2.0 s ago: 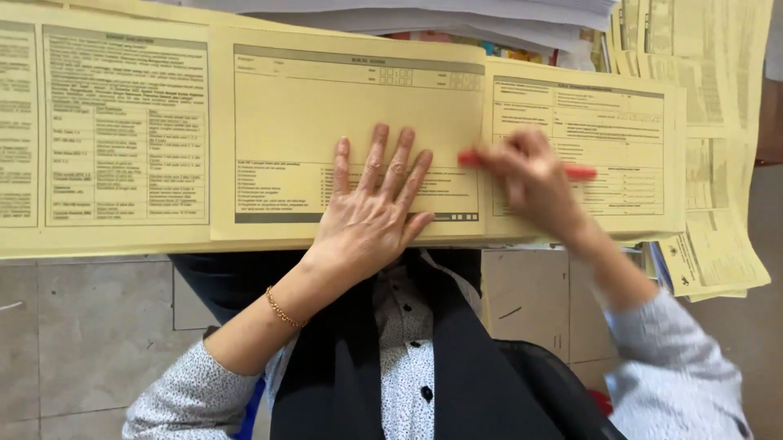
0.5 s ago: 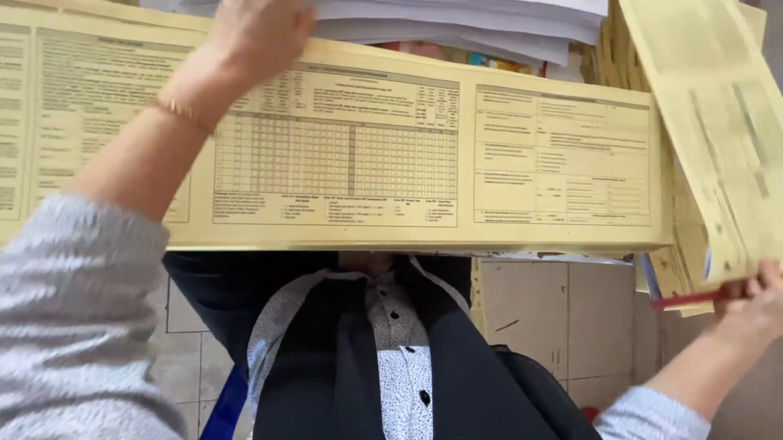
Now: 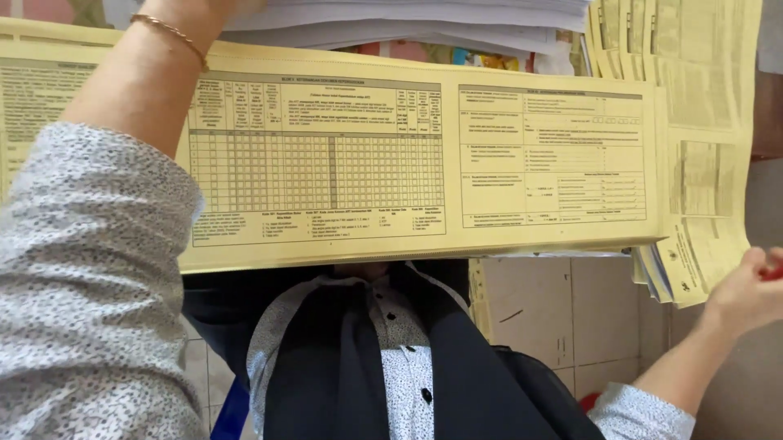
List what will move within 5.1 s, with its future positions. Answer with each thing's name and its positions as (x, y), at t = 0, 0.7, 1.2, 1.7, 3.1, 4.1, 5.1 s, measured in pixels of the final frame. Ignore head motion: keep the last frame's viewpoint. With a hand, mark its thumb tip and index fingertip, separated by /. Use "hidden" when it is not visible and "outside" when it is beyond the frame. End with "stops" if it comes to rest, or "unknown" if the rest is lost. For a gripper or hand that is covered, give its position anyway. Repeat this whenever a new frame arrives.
red pen: (771, 274) (632, 242) (690, 216) (691, 222) (690, 227) hidden (725, 211)
long yellow printed form: (707, 141) (689, 149) stops
white printed sheet: hidden (410, 121) (418, 161) (429, 162) (405, 183) (406, 182) (412, 180)
right hand: (758, 260)/(768, 254) (693, 157)/(648, 155) (658, 186)/(658, 183) (656, 188)/(667, 188) (642, 194)/(657, 196) (624, 164)/(641, 156) (687, 182)/(684, 177)

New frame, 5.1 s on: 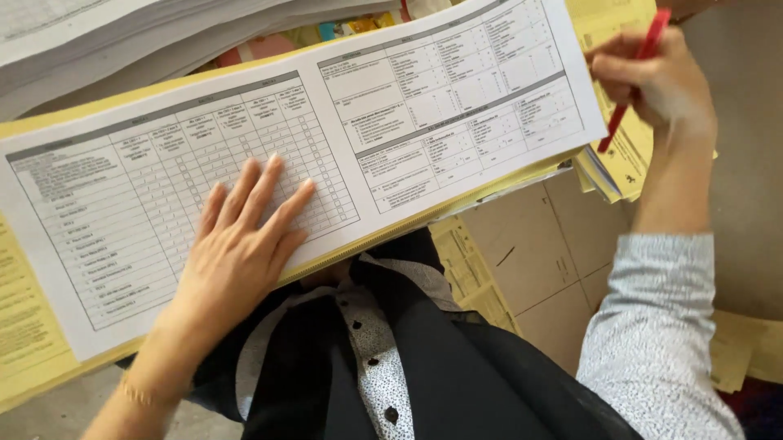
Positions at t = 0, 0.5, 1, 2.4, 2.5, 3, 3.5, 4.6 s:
red pen: (634, 81) (568, 96) (558, 100) (360, 164) (356, 167) (346, 172) (366, 164) (367, 122)
long yellow printed form: (27, 312) (33, 316) (36, 314) (223, 168) (220, 172) (210, 182) (195, 201) (168, 189)
white printed sheet: (300, 165) (286, 177) (288, 176) (88, 298) (82, 297) hidden hidden hidden
left hand: (304, 234)/(312, 183) (510, 90)/(489, 99) (520, 83)/(497, 101) (63, 236)/(54, 236) (63, 238)/(52, 242) (54, 249)/(48, 251) (259, 226)/(255, 173) (308, 225)/(266, 166)
right hand: (590, 64)/(585, 60) (508, 123)/(534, 95) (498, 127)/(537, 96) (328, 188)/(300, 136) (322, 192)/(294, 140) (311, 198)/(284, 147) (325, 188)/(314, 149) (364, 136)/(327, 108)

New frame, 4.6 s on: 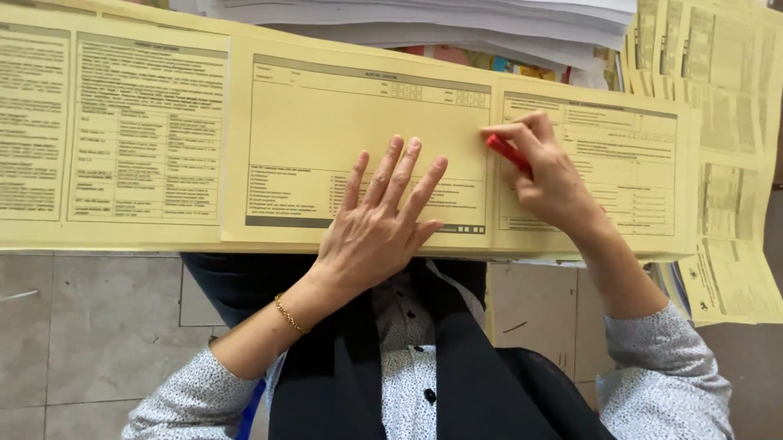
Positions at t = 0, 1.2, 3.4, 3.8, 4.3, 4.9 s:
red pen: (519, 160) (668, 151) (596, 202) (679, 239) (682, 181) (549, 294)
long yellow printed form: (361, 144) (530, 58) (739, 149) stops
white printed sheet: hidden hidden outside (423, 125) (438, 185) (433, 186)
left hand: (446, 224)/(444, 161) (452, 251)/(452, 198) (489, 1)/(494, 18) (478, 203)/(467, 195) (466, 244)/(470, 251) (448, 246)/(468, 236)
right hand: (507, 171)/(491, 135) (648, 111)/(667, 122) (545, 173)/(548, 154) (738, 165)/(652, 175) (711, 144)/(650, 137) (670, 245)/(569, 235)

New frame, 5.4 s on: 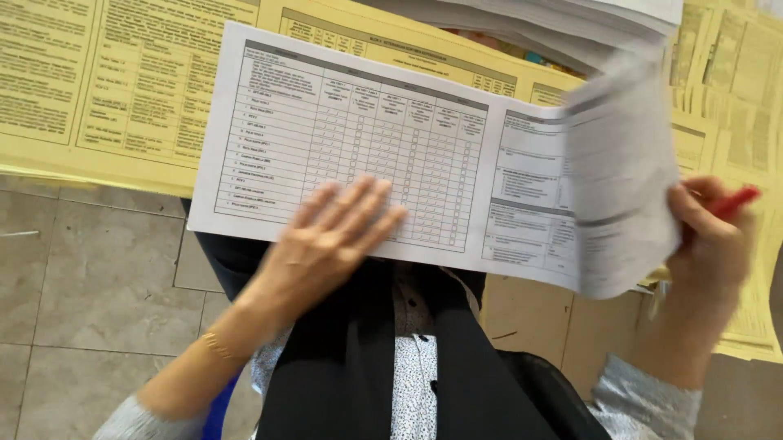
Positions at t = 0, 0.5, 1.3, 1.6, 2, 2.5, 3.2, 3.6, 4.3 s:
red pen: (717, 214) (716, 296) (705, 289) (705, 288) (704, 289) (713, 146) outside (763, 248) (723, 224)
long yellow printed form: (343, 43) (343, 43) (343, 43) (343, 43) (343, 43) (343, 43) (343, 43) (343, 43) (218, 77)
white printed sheet: (453, 171) (478, 151) (481, 145) (484, 143) (478, 144) (473, 142) (479, 147) (468, 147) (466, 142)
left hand: (334, 232)/(403, 209) (321, 221)/(312, 130) (418, 237)/(411, 159) (420, 238)/(414, 159) (420, 236)/(416, 159) (419, 219)/(427, 155) (418, 221)/(431, 162) (476, 199)/(504, 150) (681, 178)/(662, 191)
right hand: (672, 190)/(677, 196) (699, 245)/(710, 243) (694, 237)/(713, 237) (695, 237)/(707, 241) (690, 238)/(699, 240) (659, 167)/(686, 119) (758, 171)/(757, 134) (718, 212)/(737, 206) (662, 207)/(699, 193)

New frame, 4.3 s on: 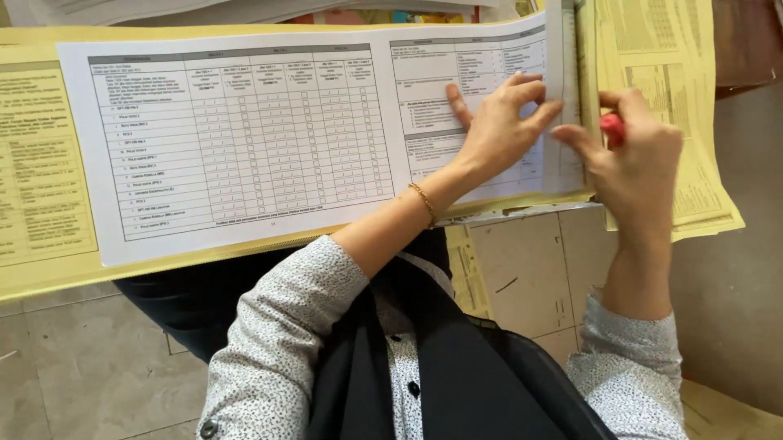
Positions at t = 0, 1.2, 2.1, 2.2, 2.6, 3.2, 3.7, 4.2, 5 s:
red pen: (614, 130) (615, 161) (600, 146) (596, 144) (603, 147) (562, 139) (404, 146) (406, 156) (445, 200)
long yellow printed form: (49, 165) (44, 170) (49, 169) (49, 170) (52, 168) (444, 90) (308, 119) (307, 125) (292, 130)
white printed sheet: (355, 132) (350, 135) (349, 134) (349, 135) (351, 132) (274, 127) (116, 215) hidden hidden
left hand: (563, 98)/(557, 115) (554, 102)/(555, 118) (556, 100)/(556, 116) (555, 100)/(554, 120) (564, 102)/(555, 123) (361, 95)/(373, 102) (110, 165)/(99, 155) (100, 171)/(83, 169) (348, 199)/(339, 133)
right hand: (552, 133)/(588, 105) (537, 141)/(571, 129) (560, 130)/(563, 135) (546, 141)/(562, 135) (576, 134)/(565, 141) (513, 151)/(516, 99) (369, 160)/(358, 103) (354, 166)/(344, 110) (411, 206)/(393, 201)

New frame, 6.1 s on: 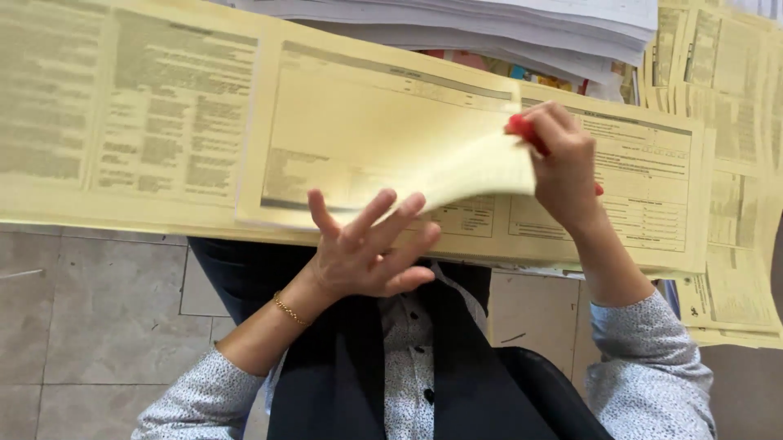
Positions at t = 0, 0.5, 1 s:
red pen: (551, 153) (724, 282) (770, 291)
long yellow printed form: (373, 141) (720, 127) (732, 164)
left hand: (438, 274)/(441, 224) (440, 232)/(458, 174) (423, 104)/(430, 104)
right hand: (511, 136)/(510, 131) (778, 243)/(774, 223) (755, 266)/(757, 255)

